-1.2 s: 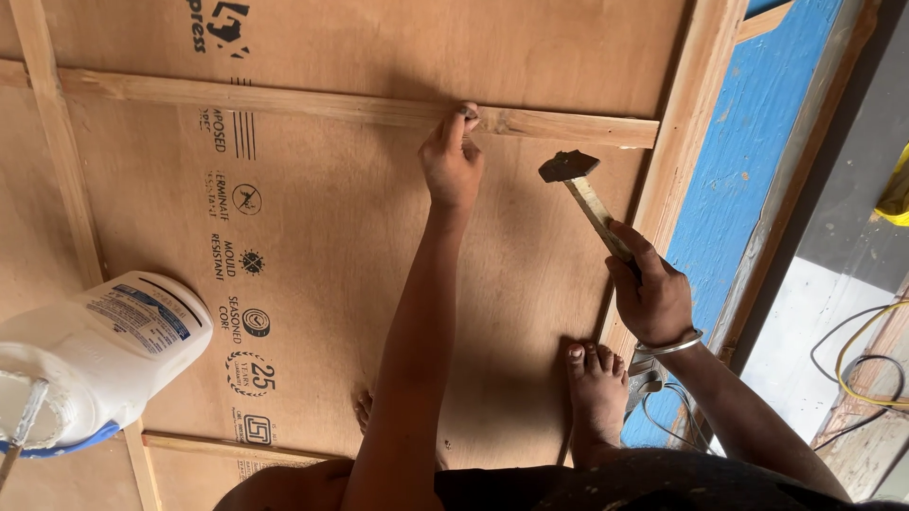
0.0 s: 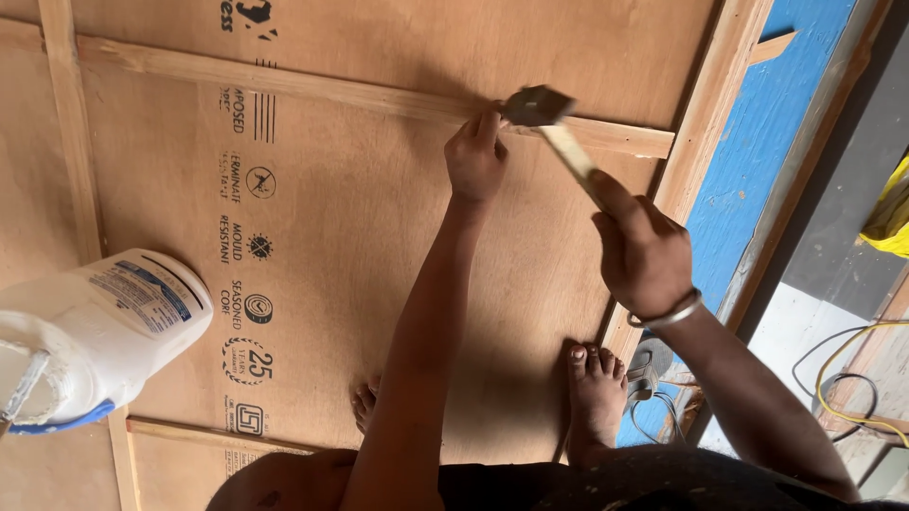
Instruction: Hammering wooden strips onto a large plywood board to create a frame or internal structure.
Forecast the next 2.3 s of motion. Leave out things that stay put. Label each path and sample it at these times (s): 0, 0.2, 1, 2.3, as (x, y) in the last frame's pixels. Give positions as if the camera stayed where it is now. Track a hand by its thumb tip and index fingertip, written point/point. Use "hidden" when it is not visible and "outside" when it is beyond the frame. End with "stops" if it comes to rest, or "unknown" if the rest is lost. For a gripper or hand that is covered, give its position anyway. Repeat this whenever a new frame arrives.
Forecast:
hammer with wooden handle: (565, 146) (592, 170) (524, 160) (485, 123)
small metal nails: (498, 116) (431, 107) (394, 109) (405, 110)
left hand: (489, 129)/(496, 109) (442, 110)/(449, 97) (390, 123)/(390, 99) (402, 120)/(397, 97)
right hand: (595, 213)/(596, 177) (609, 232)/(623, 203) (563, 215)/(563, 182) (505, 176)/(506, 154)

